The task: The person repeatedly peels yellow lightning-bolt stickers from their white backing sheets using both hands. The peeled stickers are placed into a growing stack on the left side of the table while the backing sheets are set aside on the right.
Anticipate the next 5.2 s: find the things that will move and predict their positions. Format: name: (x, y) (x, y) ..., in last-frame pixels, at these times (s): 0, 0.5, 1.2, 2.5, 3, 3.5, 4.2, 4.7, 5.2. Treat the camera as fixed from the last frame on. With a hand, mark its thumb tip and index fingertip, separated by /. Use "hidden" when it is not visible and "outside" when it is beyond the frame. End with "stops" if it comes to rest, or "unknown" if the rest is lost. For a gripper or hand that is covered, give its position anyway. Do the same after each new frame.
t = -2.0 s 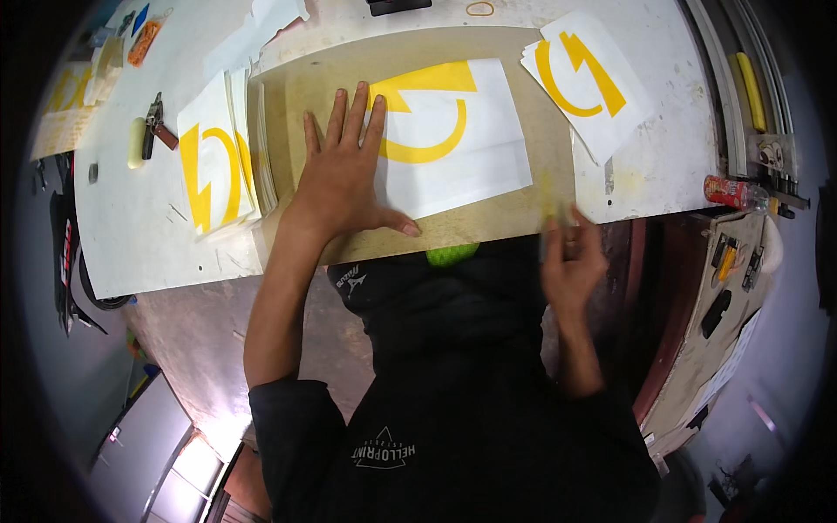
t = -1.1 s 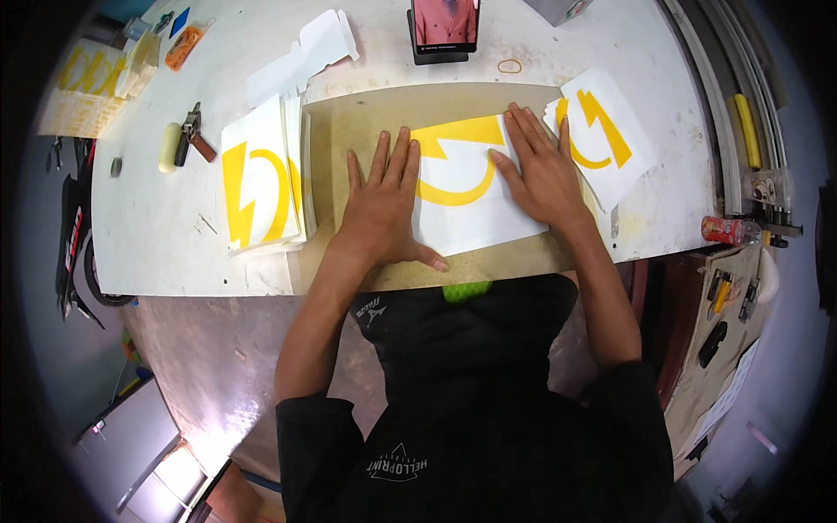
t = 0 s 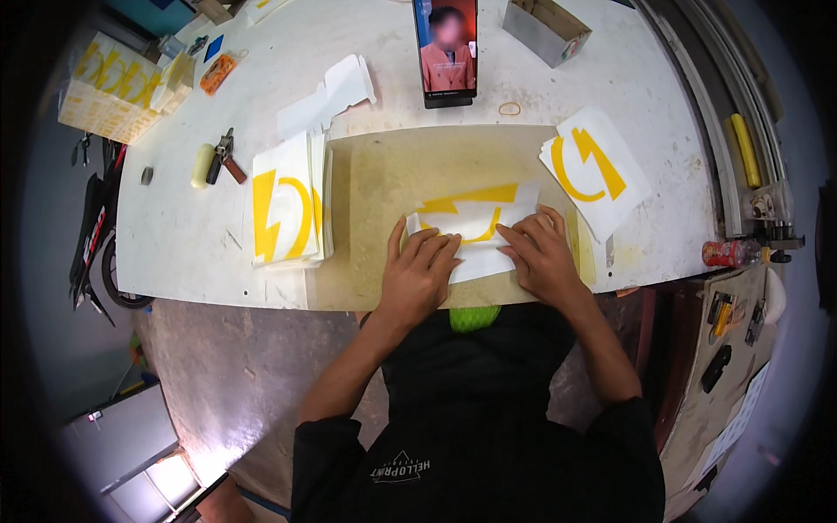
translucent yellow ruler: (586, 256) (586, 256) (586, 256) (586, 256) (586, 256) (583, 240) (472, 218) (523, 236) (525, 243)
left hand: (454, 261)/(458, 237) (450, 283)/(451, 256) (433, 286)/(436, 261) (475, 272)/(473, 242) (468, 258)/(443, 205) (466, 250)/(438, 198) (474, 257)/(436, 196) (470, 256)/(434, 197) (478, 264)/(445, 228)
right hand: (508, 252)/(499, 229) (498, 284)/(497, 256) (505, 283)/(506, 258) (476, 214)/(472, 201) (445, 236)/(449, 201) (581, 251)/(604, 242) (478, 206)/(486, 187) (529, 256)/(540, 240) (550, 263)/(549, 242)

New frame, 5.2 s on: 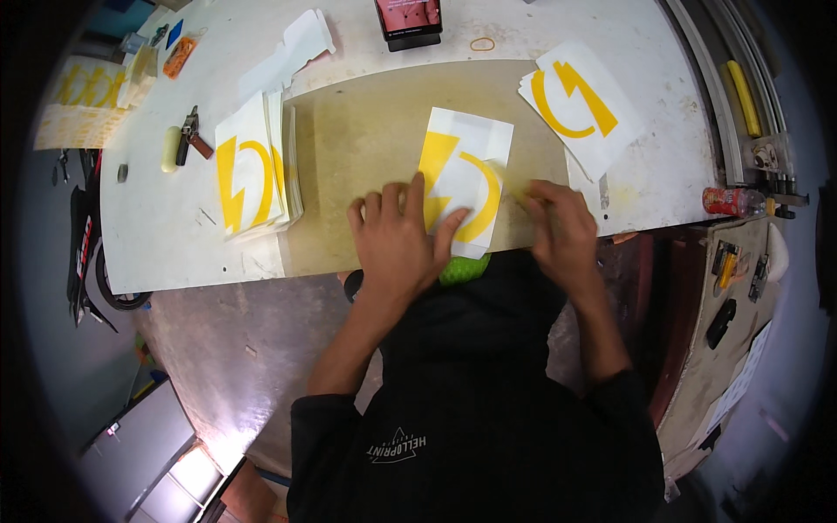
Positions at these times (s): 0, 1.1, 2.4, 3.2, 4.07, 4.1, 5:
white paper bag with yellow lightning logo: (462, 183) (460, 191) (274, 131) (239, 168) stops
white paper bag with yellow lightning logo: (586, 105) (586, 105) (586, 105) (591, 98) (450, 230) (450, 230) (452, 214)
translucent yellow ruler: (507, 183) (482, 254) (542, 191) stops
left hand: (458, 211)/(420, 175) (453, 210)/(456, 176) (239, 194)/(243, 179) (280, 241)/(260, 215) (370, 218)/(392, 217) (372, 218)/(394, 217) (388, 204)/(396, 189)
right hand: (538, 205)/(535, 182) (502, 278)/(493, 265) (580, 154)/(582, 135) (599, 159)/(598, 145) (531, 207)/(527, 200) (533, 208)/(528, 199) (497, 165)/(479, 179)

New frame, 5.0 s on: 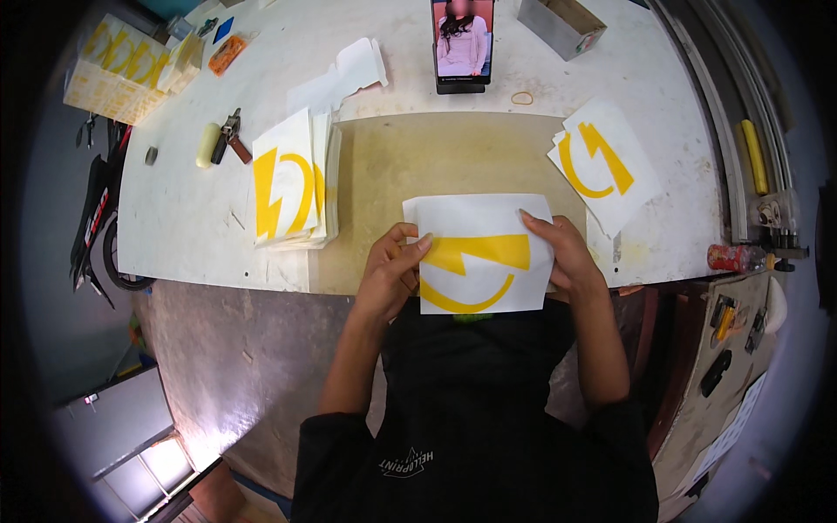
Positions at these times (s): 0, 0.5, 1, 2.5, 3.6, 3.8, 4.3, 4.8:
white paper bag with yellow lightning logo: (480, 254) (481, 225) (479, 218) (466, 224) (470, 209) (467, 212) stops
left hand: (423, 237)/(430, 224) (410, 201)/(445, 208) (407, 203)/(434, 188) (432, 279)/(429, 248) (452, 269)/(464, 247) (451, 272)/(462, 249) (429, 296)/(426, 259) (431, 296)/(430, 261)
right hand: (525, 213)/(506, 224) (529, 236)/(511, 228) (526, 249)/(515, 227) (514, 252)/(514, 227) (515, 262)/(522, 239) (487, 273)/(486, 252) (491, 287)/(500, 262) (515, 291)/(528, 271)

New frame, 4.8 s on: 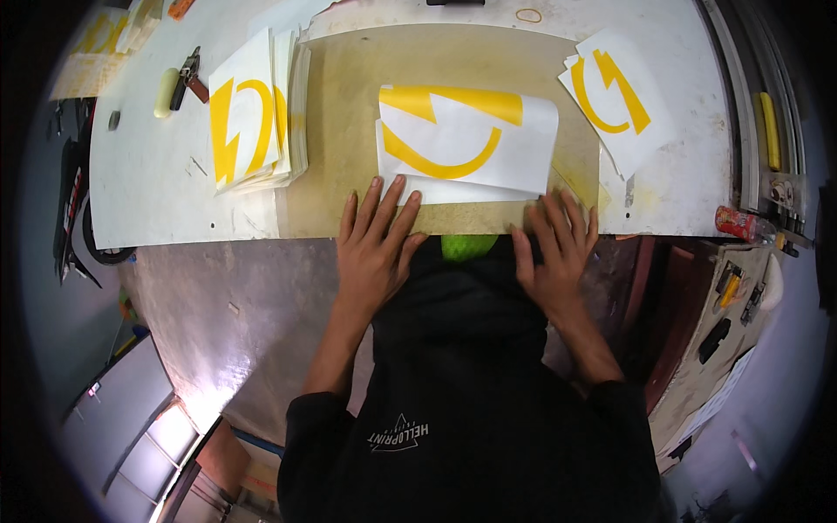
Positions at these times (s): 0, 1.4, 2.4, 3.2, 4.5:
white paper bag with yellow lightning logo: (466, 144) (466, 137) (462, 141) (461, 142) (457, 129)
left hand: (418, 235)/(418, 195) (423, 231)/(413, 195) (410, 231)/(409, 197) (403, 228)/(404, 197) (426, 198)/(417, 179)
right hand: (515, 231)/(531, 209) (447, 230)/(440, 191) (441, 242)/(437, 200) (482, 236)/(500, 192) (421, 155)/(415, 106)

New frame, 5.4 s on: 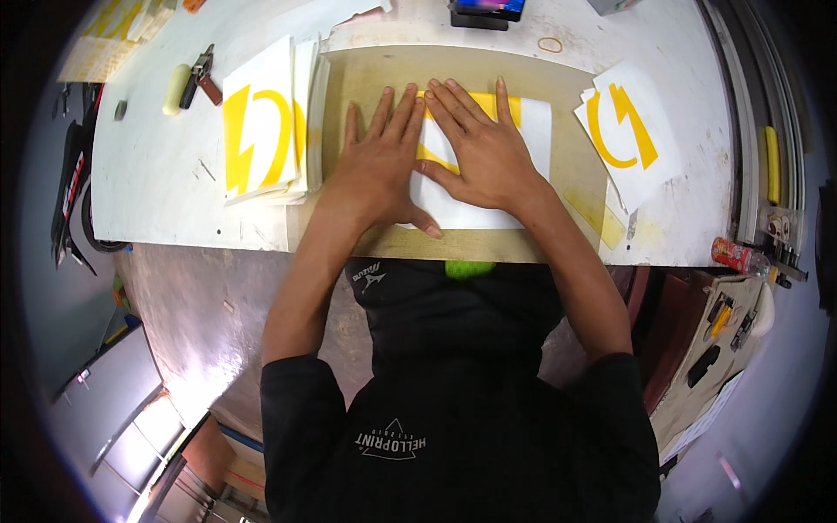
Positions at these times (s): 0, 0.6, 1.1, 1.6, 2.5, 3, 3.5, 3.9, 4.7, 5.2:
white paper bag with yellow lightning logo: (471, 160) (472, 161) (477, 162) (472, 178) stops
left hand: (424, 228)/(416, 99) (416, 239)/(410, 103) (447, 202)/(453, 168) (441, 234)/(450, 210) (441, 238)/(446, 216) (424, 246)/(428, 215) (416, 245)/(424, 214) (466, 259)/(463, 214) (471, 210)/(457, 155) (477, 211)/(442, 144)
right hand: (427, 162)/(442, 94) (507, 260)/(526, 212) (515, 202)/(506, 171) (503, 236)/(504, 212) (505, 242)/(506, 218) (511, 240)/(513, 218) (525, 238)/(530, 211) (520, 236)/(527, 212) (490, 139)/(494, 131) (519, 188)/(533, 152)

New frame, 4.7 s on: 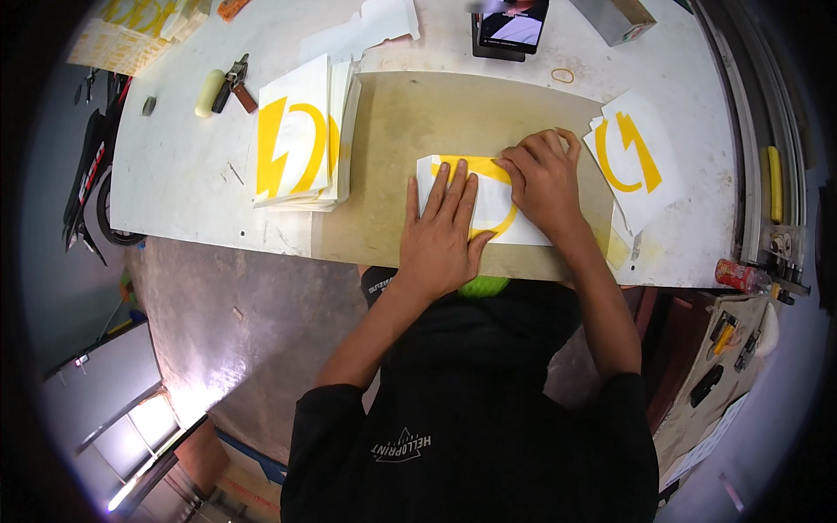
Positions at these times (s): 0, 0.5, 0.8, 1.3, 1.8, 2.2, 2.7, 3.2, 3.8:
white paper bag with yellow lightning logo: (487, 200) (490, 200) (488, 199) (486, 199) (486, 199) (485, 193) (518, 215) stops
translucent yellow ruler: (613, 245) (613, 245) (606, 247) (479, 200) (571, 203) (597, 236) (539, 220) (517, 194) (545, 174)
left hand: (484, 229)/(473, 176) (489, 230)/(460, 166) (486, 230)/(458, 166) (491, 233)/(454, 163) (490, 234)/(454, 162) (485, 229)/(452, 162) (487, 202)/(484, 158) (493, 260)/(470, 157) (486, 261)/(494, 180)
right hand: (504, 162)/(508, 155) (529, 210)/(543, 176) (612, 257)/(629, 238) (495, 183)/(506, 172) (568, 192)/(578, 188) (586, 257)/(593, 252) (550, 239)/(549, 225) (520, 217)/(515, 205) (553, 200)/(550, 188)

